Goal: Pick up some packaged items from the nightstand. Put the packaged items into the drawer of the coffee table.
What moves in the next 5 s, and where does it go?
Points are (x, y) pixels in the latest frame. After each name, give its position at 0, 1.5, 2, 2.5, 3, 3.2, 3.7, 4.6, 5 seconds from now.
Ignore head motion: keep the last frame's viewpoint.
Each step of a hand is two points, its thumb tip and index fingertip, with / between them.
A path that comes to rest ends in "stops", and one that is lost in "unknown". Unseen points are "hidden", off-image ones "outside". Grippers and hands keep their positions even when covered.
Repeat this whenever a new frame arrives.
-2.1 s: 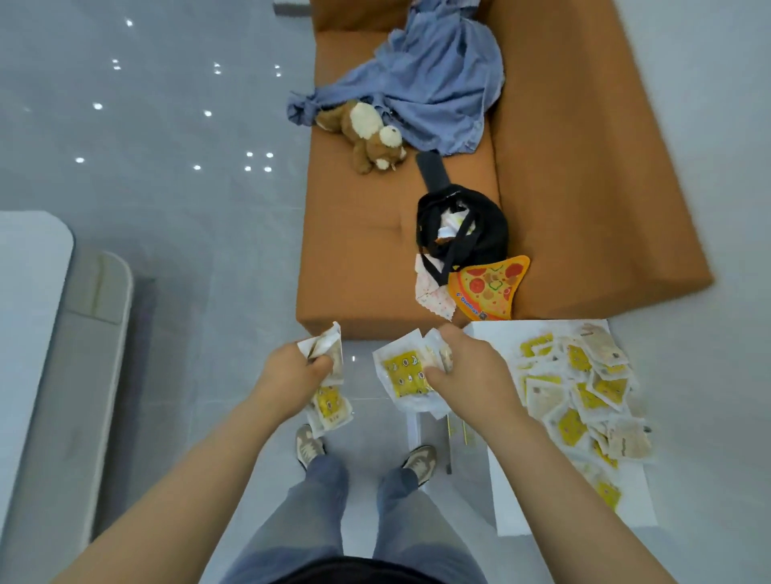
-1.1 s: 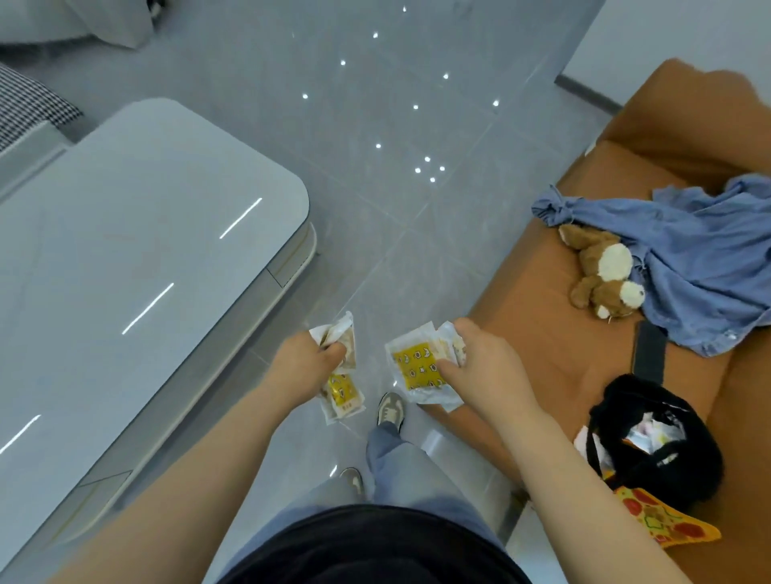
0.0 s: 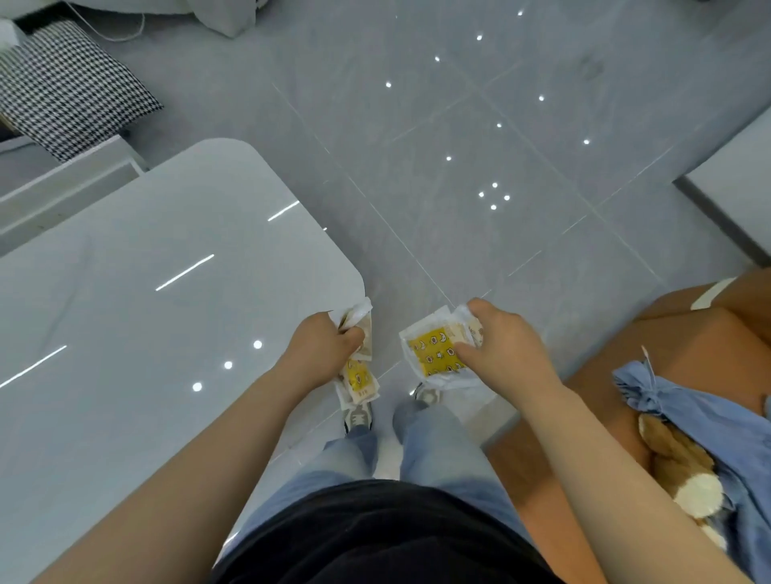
bunch of yellow and white packets: (357, 359) (293, 82) (226, 11) (168, 3) outside outside outside outside outside
stack of yellow and white packets: (440, 349) (316, 36) outside outside outside outside outside outside outside
left hand: (352, 332)/(342, 343) (273, 52)/(278, 54) outside outside outside outside outside outside outside
right hand: (460, 340)/(465, 318) outside outside outside outside outside outside outside outside

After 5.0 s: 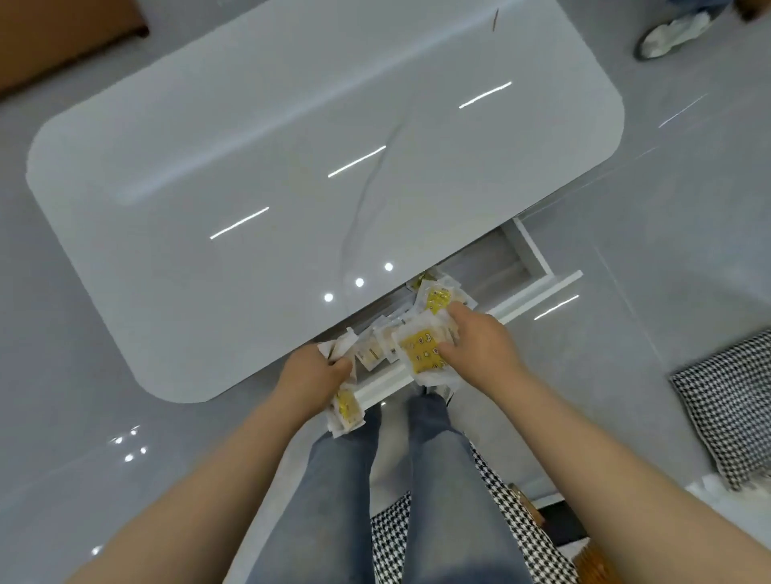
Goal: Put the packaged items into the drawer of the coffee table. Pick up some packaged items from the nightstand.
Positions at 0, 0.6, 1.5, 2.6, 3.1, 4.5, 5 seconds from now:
bunch of yellow and white packets: (345, 385) (355, 366) (369, 331) (352, 356) (352, 356) hidden hidden
stack of yellow and white packets: (425, 348) (407, 322) (404, 315) (392, 341) (392, 341) hidden hidden
left hand: (341, 360)/(338, 375) (351, 344)/(349, 355) (378, 335)/(361, 322) (328, 418)/(319, 394) outside/(112, 542) outside outside
right hand: (444, 339)/(451, 329) (416, 315)/(421, 310) (425, 315)/(429, 296) (388, 370)/(371, 344) (233, 485)/(193, 460) outside outside

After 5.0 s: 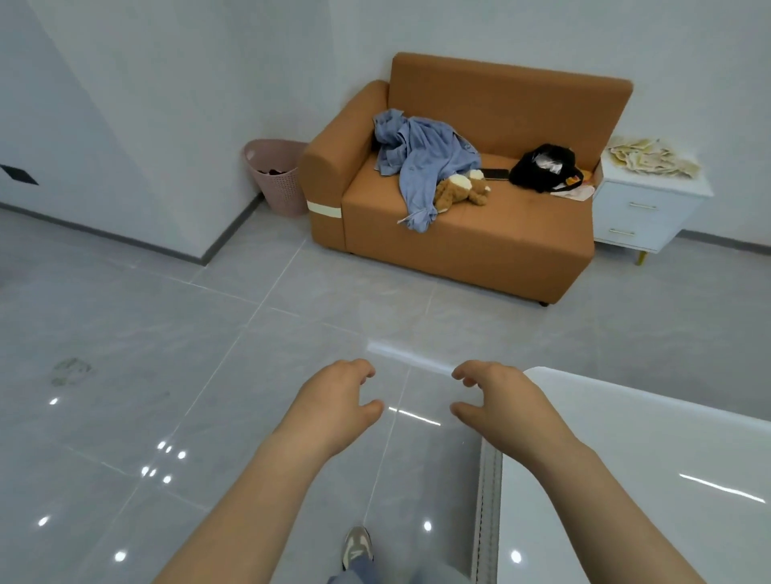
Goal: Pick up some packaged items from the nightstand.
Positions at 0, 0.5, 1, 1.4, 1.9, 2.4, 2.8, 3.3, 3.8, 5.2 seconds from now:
left hand: (383, 392)/(375, 361) (444, 259)/(438, 244) (509, 191)/(504, 183) (533, 151)/(532, 149) (582, 137)/(582, 135) (670, 132)/(663, 131) (698, 124)/(692, 123) (717, 97)/(709, 98) (722, 87)/(711, 88) (674, 141)/(656, 144)
right hand: (453, 397)/(450, 363) (497, 268)/(499, 251) (556, 200)/(559, 191) (575, 161)/(583, 157) (618, 152)/(625, 151) (706, 142)/(707, 140) (738, 129)/(738, 128) (753, 98)/(752, 98) (758, 93)/(753, 93) (703, 148)/(699, 148)

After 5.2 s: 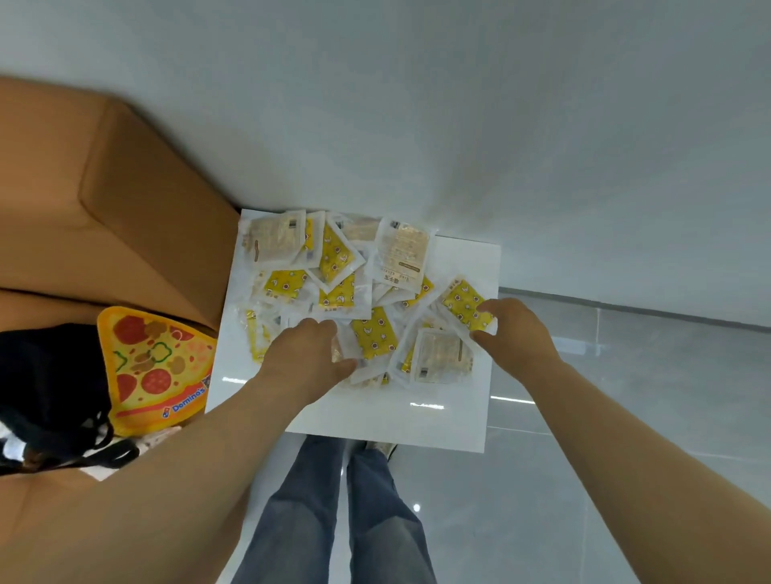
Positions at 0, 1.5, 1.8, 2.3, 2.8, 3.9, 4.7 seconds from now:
few yellow and clear snack packets: (367, 336) (364, 344) (357, 350) (348, 360) (335, 359) (311, 361) (24, 483)
bundle of yellow and clear snack packets: (443, 340) (432, 361) (430, 371) (423, 378) (418, 379) (453, 400) hidden
left hand: (361, 356)/(332, 330) (374, 355)/(332, 308) (357, 366)/(318, 315) (349, 375)/(293, 328) (337, 363)/(296, 352) (292, 367)/(269, 366) unknown
right hand: (474, 330)/(479, 304) (423, 372)/(437, 315) (420, 375)/(438, 341) (417, 375)/(436, 352) (414, 374)/(426, 361) (457, 405)/(474, 407) unknown

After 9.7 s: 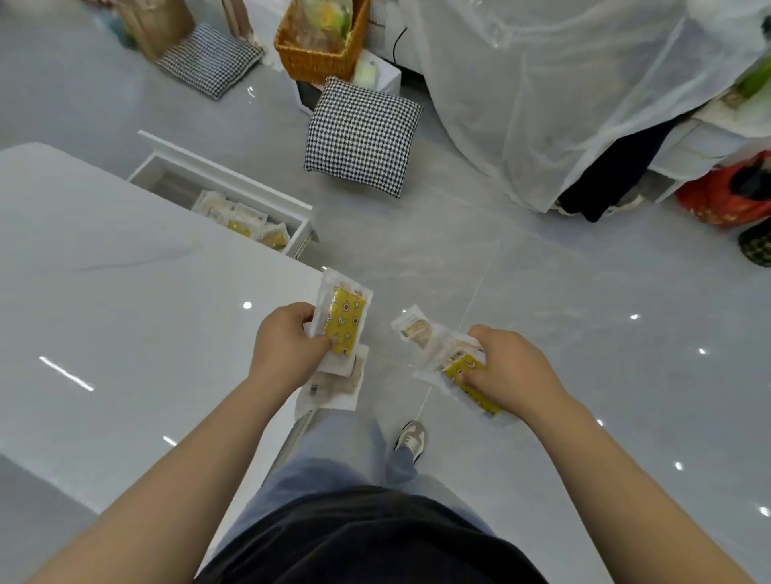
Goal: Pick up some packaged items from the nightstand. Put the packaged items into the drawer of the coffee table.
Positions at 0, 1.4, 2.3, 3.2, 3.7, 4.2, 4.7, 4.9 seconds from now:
few yellow and clear snack packets: (340, 338) (301, 118) (206, 85) (151, 47) (121, 68) (98, 66) (127, 79) (148, 101)
bundle of yellow and clear snack packets: (453, 365) (363, 73) (242, 32) (151, 8) (108, 26) (55, 39) (73, 75) (101, 104)
left hand: (330, 334)/(326, 330) (294, 113)/(287, 115) (198, 84)/(193, 90) (146, 48)/(143, 55) (116, 69)/(113, 78) (96, 70)/(91, 72) (125, 79)/(130, 91) (147, 102)/(152, 110)
right hand: (465, 368)/(474, 352) (367, 68)/(364, 60) (243, 31)/(236, 18) (145, 2)/(140, 7) (104, 21)/(99, 25) (48, 39)/(44, 42) (66, 75)/(65, 80) (95, 103)/(95, 113)

